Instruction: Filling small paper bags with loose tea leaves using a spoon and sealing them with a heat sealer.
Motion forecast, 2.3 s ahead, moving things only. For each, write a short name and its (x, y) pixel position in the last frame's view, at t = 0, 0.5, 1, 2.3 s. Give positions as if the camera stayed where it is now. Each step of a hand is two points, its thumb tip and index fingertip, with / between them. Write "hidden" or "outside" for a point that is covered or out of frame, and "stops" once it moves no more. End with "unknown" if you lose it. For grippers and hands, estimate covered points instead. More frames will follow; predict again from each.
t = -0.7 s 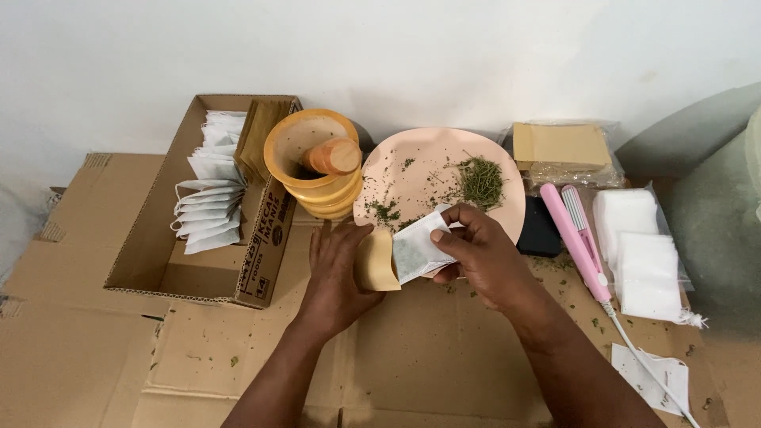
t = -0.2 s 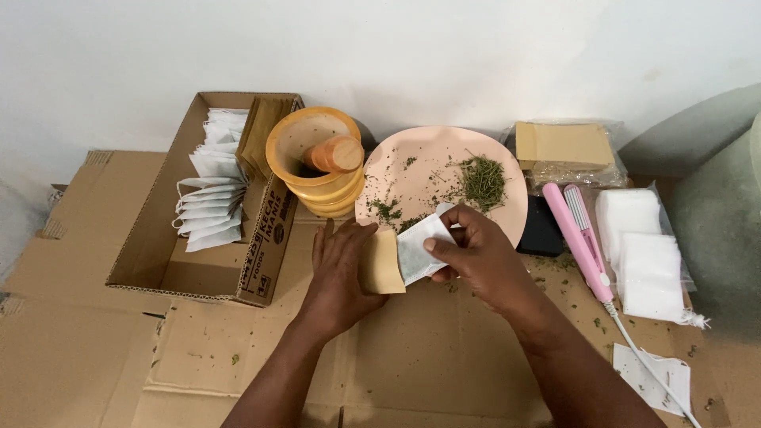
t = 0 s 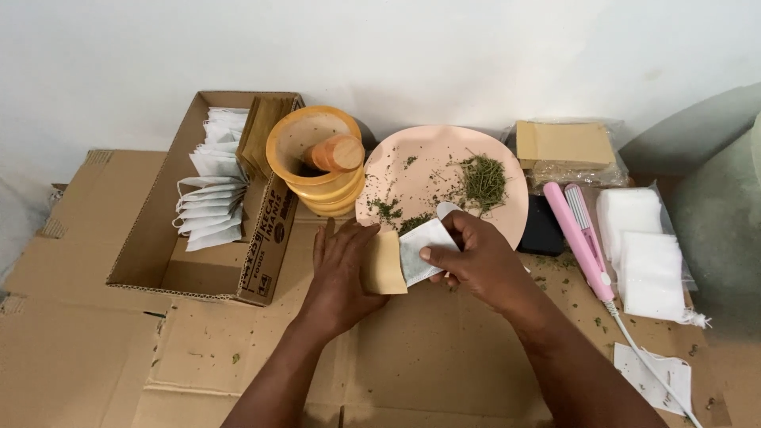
white filled tea bag: (426, 251) (416, 255) (412, 255) (412, 263)
right hand: (423, 252)/(431, 245) (415, 253)/(420, 246) (421, 255)/(426, 252) (419, 261)/(419, 257)

